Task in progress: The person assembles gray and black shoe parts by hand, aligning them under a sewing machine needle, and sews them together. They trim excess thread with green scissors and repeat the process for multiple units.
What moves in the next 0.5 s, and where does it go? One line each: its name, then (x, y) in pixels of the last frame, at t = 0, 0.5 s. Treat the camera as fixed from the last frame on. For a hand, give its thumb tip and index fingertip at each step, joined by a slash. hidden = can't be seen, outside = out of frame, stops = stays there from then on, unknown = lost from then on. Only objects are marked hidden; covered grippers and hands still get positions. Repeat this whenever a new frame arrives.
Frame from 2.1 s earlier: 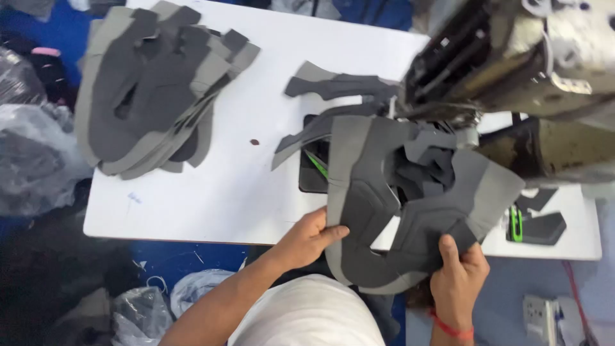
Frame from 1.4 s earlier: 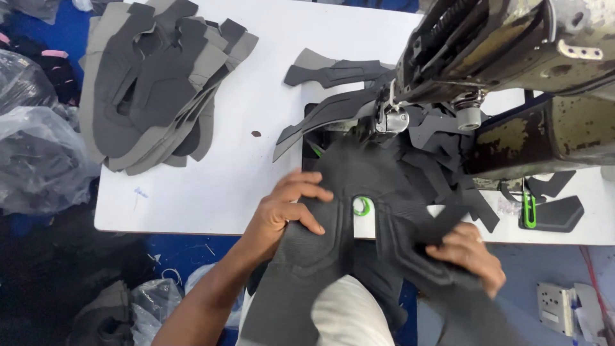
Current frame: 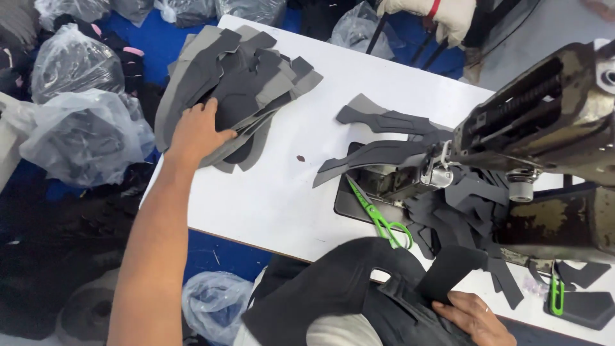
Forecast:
gray and black shoe upper: (370, 293) (420, 296)
gray and black shoe upper: (231, 86) (211, 55)
left hand: (230, 134)/(210, 101) (139, 12)/(159, 5)
right hand: (476, 308)/(447, 295) (437, 317)/(443, 304)

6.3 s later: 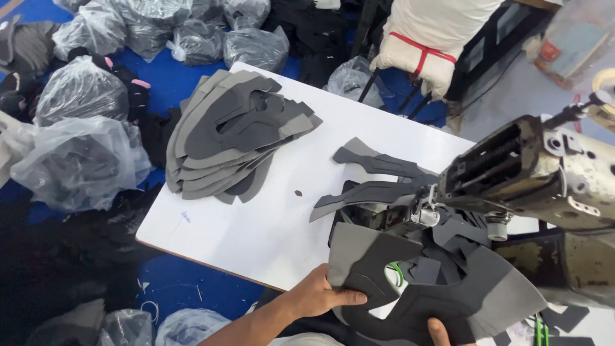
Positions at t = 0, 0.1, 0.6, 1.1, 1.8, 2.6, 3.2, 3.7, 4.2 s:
gray and black shoe upper: (423, 298) (423, 300) (407, 288) (389, 270) (395, 262) (381, 273) (379, 270) (379, 266) (386, 269)
left hand: (364, 299)/(369, 286) (364, 296)/(369, 284) (368, 285)/(371, 263) (366, 267)/(366, 255) (369, 272)/(370, 258) (366, 280)/(363, 258) (366, 276)/(362, 253) (366, 275)/(362, 254) (372, 304)/(372, 295)

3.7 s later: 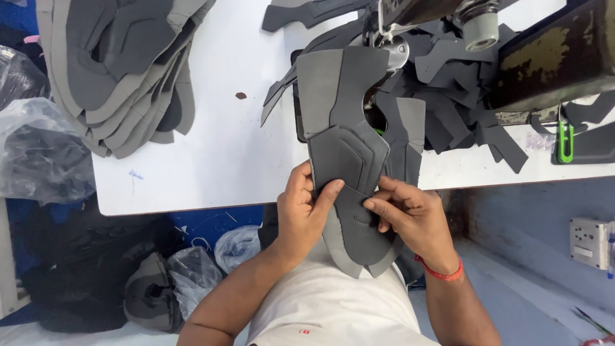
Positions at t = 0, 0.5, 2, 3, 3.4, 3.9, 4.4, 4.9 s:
gray and black shoe upper: (356, 165) (362, 168) (389, 176) (391, 174) (364, 160) (352, 164) (413, 172) (425, 170)
left hand: (338, 185)/(327, 162) (352, 215)/(354, 203) (354, 203)/(352, 190) (355, 198)/(354, 183) (352, 200)/(353, 186) (348, 206)/(349, 194) (399, 225)/(396, 206) (404, 176)/(393, 170)
right hand: (374, 203)/(374, 179) (408, 203)/(416, 182) (432, 201)/(432, 175) (433, 202)/(431, 179) (440, 183)/(448, 161) (372, 208)/(369, 188) (417, 221)/(421, 209) (427, 218)/(430, 206)

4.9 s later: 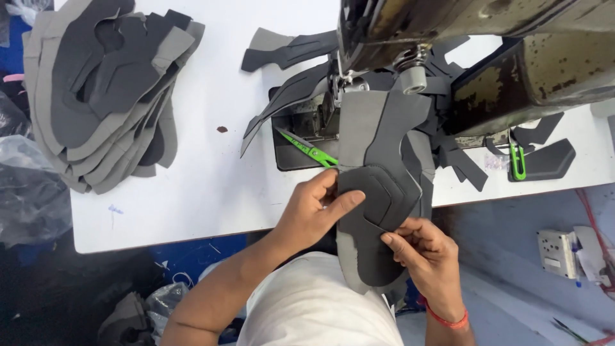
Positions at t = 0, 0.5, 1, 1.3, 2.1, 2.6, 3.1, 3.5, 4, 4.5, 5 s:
gray and black shoe upper: (382, 192) (378, 190) (358, 176) (321, 168) (286, 144) (290, 135) (317, 137) (340, 131) (342, 129) (343, 114) (335, 111)
left hand: (360, 199)/(352, 193) (352, 181)/(332, 193) (338, 155)/(322, 165) (314, 134)/(302, 143) (300, 100)/(289, 105) (300, 89)/(285, 98) (308, 87)/(288, 97) (312, 95)/(288, 99) (311, 110)/(299, 104) (314, 90)/(292, 84) (305, 89)/(294, 59)
right hand: (389, 236)/(392, 226) (384, 235)/(388, 226) (357, 227)/(366, 227) (315, 216)/(323, 212) (284, 175)/(297, 170) (297, 165)/(355, 123) (324, 163)/(363, 102) (354, 145)/(360, 148) (357, 142)/(362, 147) (351, 112)/(365, 115) (347, 105)/(357, 88)

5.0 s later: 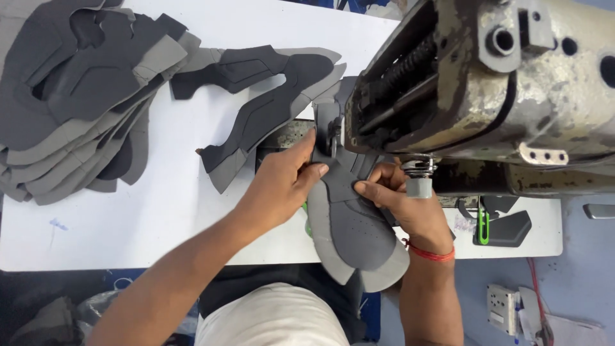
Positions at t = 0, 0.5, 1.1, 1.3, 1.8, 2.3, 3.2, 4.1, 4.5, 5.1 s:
gray and black shoe upper: (351, 192) (322, 189) (311, 192) (313, 192) (313, 179) (315, 169) (337, 172) (335, 160) (333, 154) (332, 152)
left hand: (325, 169)/(316, 129) (327, 148)/(348, 123) (323, 183)/(332, 133) (323, 185)/(332, 132) (324, 173)/(346, 120) (325, 145)/(339, 100) (327, 144)/(327, 99) (324, 157)/(314, 122) (326, 159)/(308, 130) (323, 153)/(303, 124)
right hand: (362, 186)/(374, 169) (341, 187)/(360, 147) (360, 176)/(365, 152) (359, 177)/(364, 151) (361, 169)/(363, 153) (362, 189)/(356, 191) (357, 209)/(342, 215) (363, 200)/(360, 195) (377, 179)/(390, 160) (383, 171)/(387, 165)

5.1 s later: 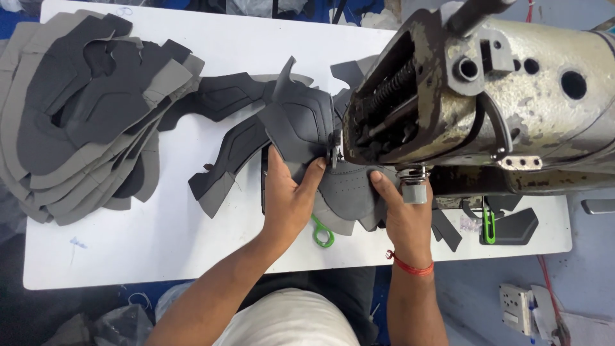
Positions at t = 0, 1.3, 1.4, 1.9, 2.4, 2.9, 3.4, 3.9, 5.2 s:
gray and black shoe upper: (332, 159) (335, 164) (335, 164) (335, 164) (335, 164) (335, 164) (335, 164) (315, 157) (304, 116)
gray and black shoe upper: (233, 115) (191, 155) (189, 155) (188, 155) (190, 152) (21, 136) hidden hidden hidden
green scissors: (319, 227) (299, 227) (296, 228) (294, 227) (299, 225) (321, 225) stops
left hand: (323, 160)/(303, 134) (232, 180)/(242, 179) (230, 181)/(240, 179) (219, 183)/(235, 177) (204, 175)/(211, 152) outside (285, 174)/(279, 213) (322, 180)/(324, 175) (320, 140)/(321, 129)
right hand: (381, 174)/(386, 168) (302, 259)/(321, 257) (299, 258)/(316, 258) (296, 257)/(317, 257) (302, 260)/(314, 260) (333, 255)/(345, 241) (343, 263)/(355, 229) (375, 199)/(384, 174) (447, 156)/(437, 156)

